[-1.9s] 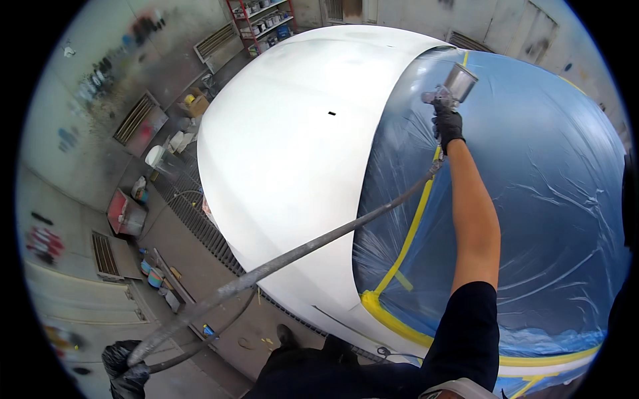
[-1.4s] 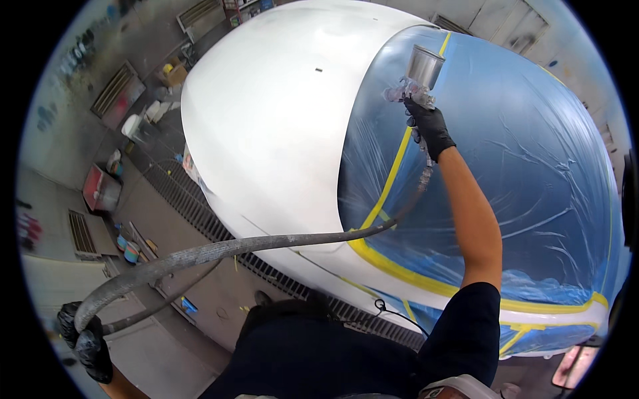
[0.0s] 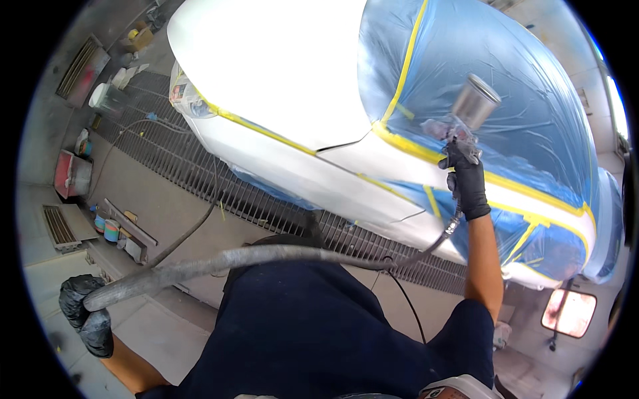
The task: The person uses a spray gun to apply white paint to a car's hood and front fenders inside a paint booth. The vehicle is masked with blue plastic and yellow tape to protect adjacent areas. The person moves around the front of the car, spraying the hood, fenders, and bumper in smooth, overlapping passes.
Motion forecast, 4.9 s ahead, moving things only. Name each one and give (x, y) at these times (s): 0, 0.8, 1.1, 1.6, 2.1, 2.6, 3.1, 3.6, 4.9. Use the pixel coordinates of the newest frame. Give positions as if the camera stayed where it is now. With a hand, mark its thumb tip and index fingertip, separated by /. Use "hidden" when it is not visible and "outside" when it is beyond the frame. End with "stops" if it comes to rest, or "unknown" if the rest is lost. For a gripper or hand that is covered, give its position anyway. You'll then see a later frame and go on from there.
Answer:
spray gun with metal cup: (464, 120) (388, 229) (304, 193) (191, 126) (209, 190) (152, 80) (144, 36) (133, 53) (177, 320)
gray air hose: (255, 255) (175, 213) (143, 196) (91, 163) (104, 117) (103, 77) (102, 54) (107, 60) (161, 209)
left hand: (102, 300)/(92, 285) (108, 242)/(105, 233) (85, 217)/(82, 208) (57, 178)/(57, 175) (66, 128)/(66, 127) (82, 80)/(82, 80) (85, 60)/(85, 61) (92, 67)/(92, 69) (138, 160)/(142, 156)
right hand: (450, 151)/(445, 153) (356, 224)/(357, 221) (278, 198)/(286, 194) (174, 142)/(182, 143) (198, 177)/(203, 179) (143, 86)/(150, 87) (133, 45)/(138, 46) (125, 59)/(128, 60) (160, 296)/(167, 301)

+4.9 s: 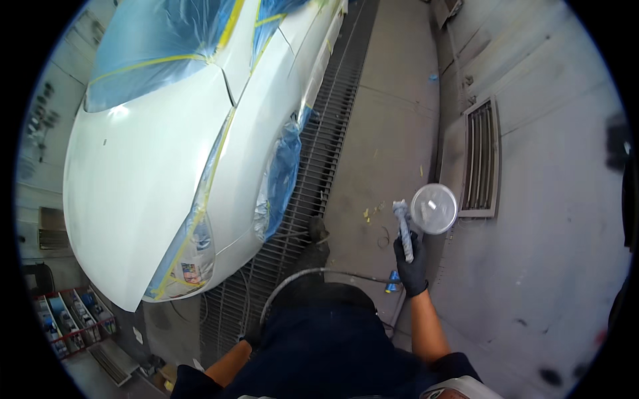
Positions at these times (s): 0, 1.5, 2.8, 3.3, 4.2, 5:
spray gun with metal cup: (419, 216) outside outside outside (348, 14) (344, 22)
gray air hose: (305, 272) (348, 8) (368, 6) (365, 23) (369, 35) (374, 37)
left hand: (267, 324)/(264, 323) (364, 32)/(369, 37) (402, 30)/(409, 37) (390, 51)/(395, 58) (388, 58)/(393, 64) (393, 52)/(395, 58)
right hand: (397, 243)/(401, 234) outside outside (359, 0)/(358, 2) (363, 16)/(359, 17) (363, 23)/(359, 26)

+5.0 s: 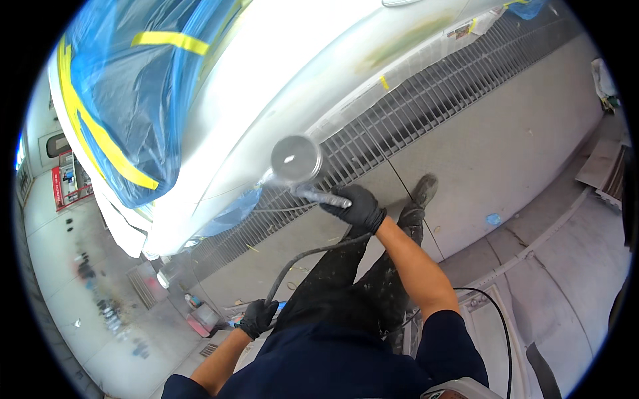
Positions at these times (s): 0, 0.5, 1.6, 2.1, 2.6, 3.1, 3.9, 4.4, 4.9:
spray gun with metal cup: (297, 178) (528, 56) (443, 105) (488, 72) (482, 65) (397, 120) (412, 109) (350, 131) (513, 99)
gray air hose: (302, 255) (398, 159) (440, 180) (437, 140) (441, 143) (420, 203) (337, 238) (295, 276) (375, 196)
left hand: (279, 305)/(270, 311) (343, 278)/(335, 294) (450, 243)/(440, 249) (454, 230)/(439, 232) (439, 250)/(431, 246) (425, 267)/(406, 253) (349, 294)/(351, 303) (314, 316)/(314, 326) (300, 266)/(289, 263)
right hand: (329, 206)/(331, 194) (509, 70)/(505, 69) (455, 125)/(454, 116) (476, 94)/(474, 88) (470, 83)/(468, 81) (415, 139)/(414, 133) (402, 141)/(399, 136) (346, 176)/(347, 170) (501, 144)/(497, 143)

